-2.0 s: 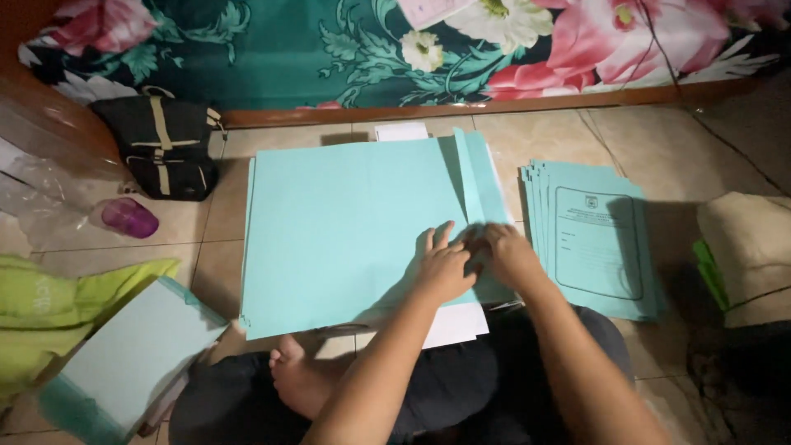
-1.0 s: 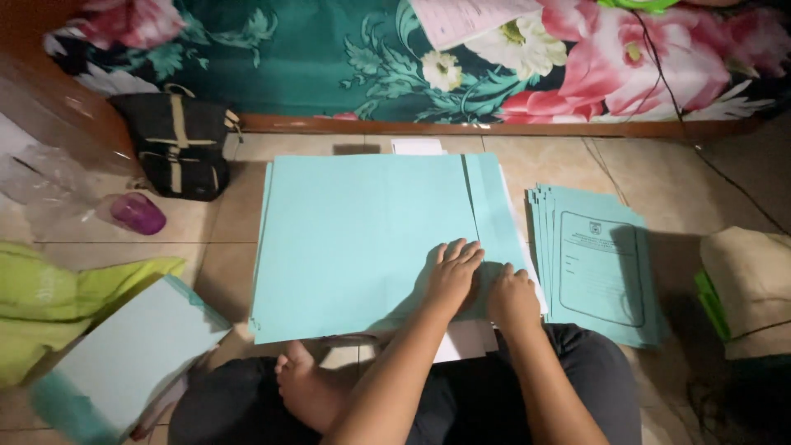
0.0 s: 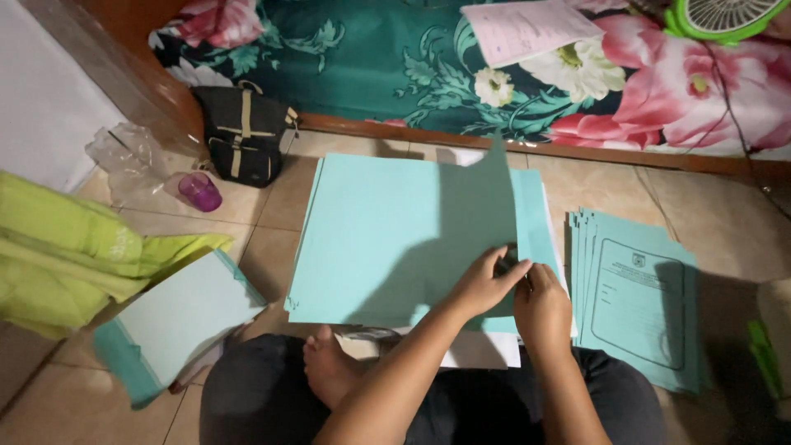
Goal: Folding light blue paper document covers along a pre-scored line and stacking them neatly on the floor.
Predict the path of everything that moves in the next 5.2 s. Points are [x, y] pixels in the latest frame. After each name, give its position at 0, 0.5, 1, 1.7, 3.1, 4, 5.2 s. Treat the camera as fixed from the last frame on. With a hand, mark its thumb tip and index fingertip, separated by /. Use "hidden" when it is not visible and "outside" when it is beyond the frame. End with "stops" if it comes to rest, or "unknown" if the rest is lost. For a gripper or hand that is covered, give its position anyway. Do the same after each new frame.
light blue paper document cover: [414, 237] [375, 226] [376, 239] [370, 241] [478, 207] [651, 296] [651, 296]
left hand: [546, 262]/[522, 252] [324, 250]/[319, 228] [380, 265]/[357, 235] [386, 269]/[360, 235] [465, 244]/[464, 216] [537, 278]/[534, 252] [515, 272]/[515, 256]
right hand: [528, 277]/[523, 285] [441, 311]/[442, 280] [408, 262]/[415, 234] [407, 324]/[414, 284] [502, 267]/[482, 260] [676, 314]/[692, 306] [551, 282]/[555, 276]

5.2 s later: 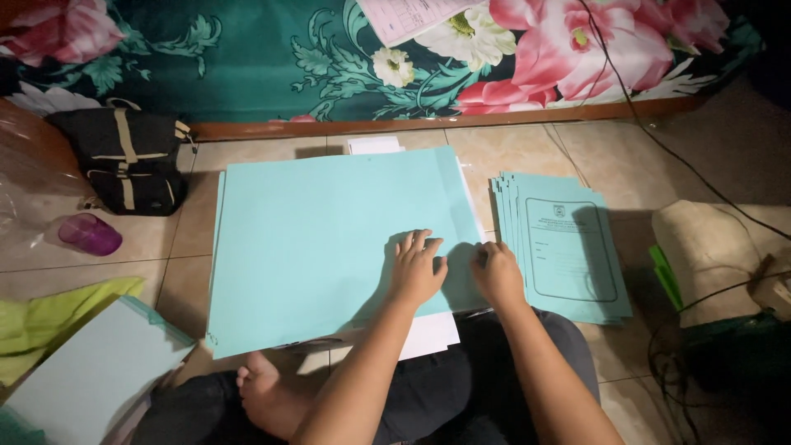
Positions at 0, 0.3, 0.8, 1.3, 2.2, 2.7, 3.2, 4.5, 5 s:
light blue paper document cover: [344, 245] [344, 245] [344, 246] [342, 247] [341, 249] [335, 244] [334, 249] [330, 252] [318, 250]
left hand: [442, 259]/[439, 243] [440, 258]/[439, 243] [439, 259]/[439, 243] [439, 259]/[440, 244] [450, 269]/[440, 241] [436, 259]/[439, 240] [434, 253]/[436, 236] [271, 268]/[251, 244] [320, 270]/[294, 245]
right hand: [477, 260]/[480, 253] [475, 258]/[481, 250] [482, 258]/[480, 247] [475, 253]/[475, 244] [441, 202]/[432, 181] [434, 211]/[435, 187] [441, 268]/[433, 240] [389, 301]/[392, 265] [338, 215]/[347, 186]

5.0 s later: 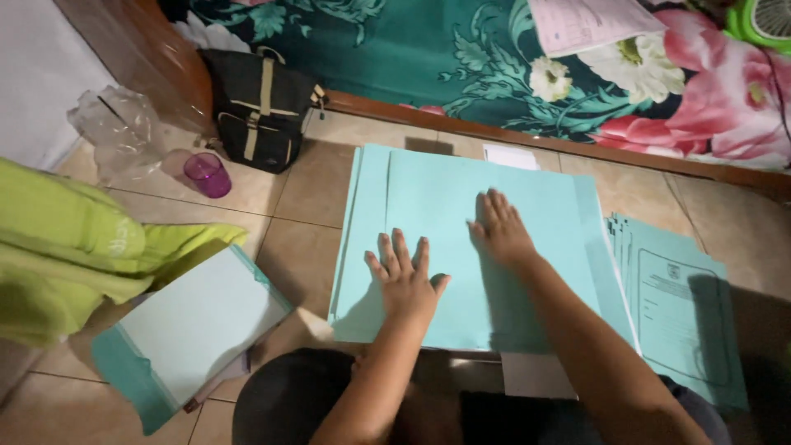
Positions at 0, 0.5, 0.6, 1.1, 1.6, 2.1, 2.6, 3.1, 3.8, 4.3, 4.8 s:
light blue paper document cover: [435, 250] [434, 247] [435, 248] [447, 246] [498, 219] [494, 241] [646, 269] [673, 313] stops
light blue paper document cover: [544, 253] [544, 253] [544, 253] [544, 253] [544, 253] [544, 253] [544, 253] [544, 253] [544, 253] [439, 249] [436, 258]
left hand: [447, 275]/[423, 241] [447, 274]/[423, 242] [448, 274]/[425, 242] [483, 314]/[461, 274] [452, 272]/[446, 249] [442, 288]/[427, 255] [587, 307]/[588, 278] [604, 316]/[602, 284] [598, 314]/[597, 292] [604, 308]/[597, 282] [591, 311]/[579, 277]
right hand: [472, 222]/[483, 194] [469, 238]/[487, 219] [483, 274]/[493, 256] [503, 287]/[509, 276] [534, 275]/[496, 274] [554, 292]/[566, 275] [749, 346]/[756, 331] [730, 376]/[755, 378] [598, 331]/[619, 315] [604, 328]/[590, 308] [559, 207]/[563, 183]

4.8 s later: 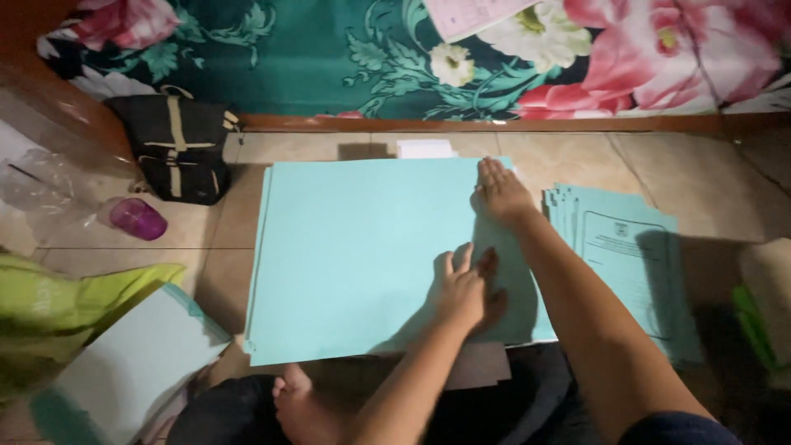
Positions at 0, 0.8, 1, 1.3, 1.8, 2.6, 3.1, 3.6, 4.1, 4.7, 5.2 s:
light blue paper document cover: [381, 257] [385, 251] [388, 251] [382, 229] [362, 252] [340, 251] [341, 250] [380, 260] [599, 241] [625, 276] [625, 276]
left hand: [503, 291]/[494, 257] [501, 273]/[501, 262] [516, 253]/[496, 243] [359, 271]/[357, 258] [345, 282]/[320, 254] [392, 330]/[381, 285] [423, 344]/[413, 314] [382, 303]/[385, 267] [531, 269]/[519, 262] [531, 281]/[528, 255] [517, 277]/[512, 260]
right hand: [478, 188]/[481, 163] [513, 300]/[520, 275] [511, 296]/[506, 282] [439, 353]/[446, 317] [390, 313]/[382, 277] [408, 320]/[404, 286] [488, 270]/[458, 273] [464, 299]/[463, 283] [658, 297]/[696, 275] [602, 284]/[609, 267] [528, 305]/[543, 290]

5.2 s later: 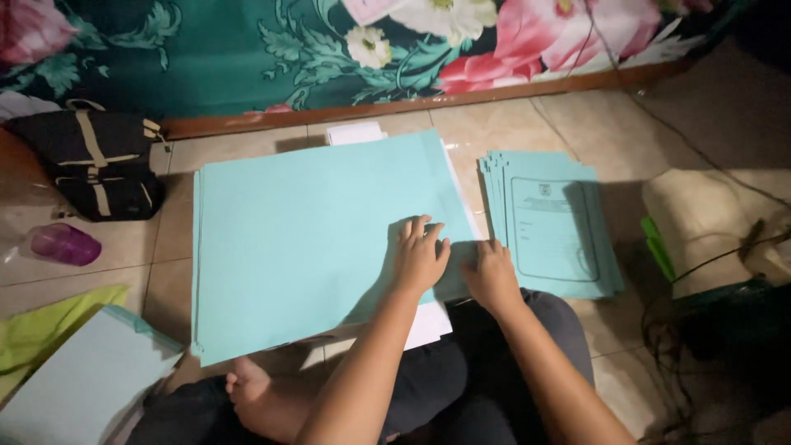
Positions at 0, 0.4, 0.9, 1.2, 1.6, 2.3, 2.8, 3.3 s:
left hand: [448, 240]/[443, 226] [440, 239]/[442, 227] [441, 248]/[463, 226] [444, 251]/[466, 231] [460, 252]/[471, 225] [447, 250]/[467, 243] [434, 249]/[438, 228] [439, 249]/[437, 236]
right hand: [463, 265]/[475, 249] [467, 263]/[479, 251] [471, 251]/[473, 254] [476, 246]/[475, 253] [479, 247]/[477, 252] [480, 253]/[478, 252] [452, 267]/[453, 258] [421, 158]/[411, 136]

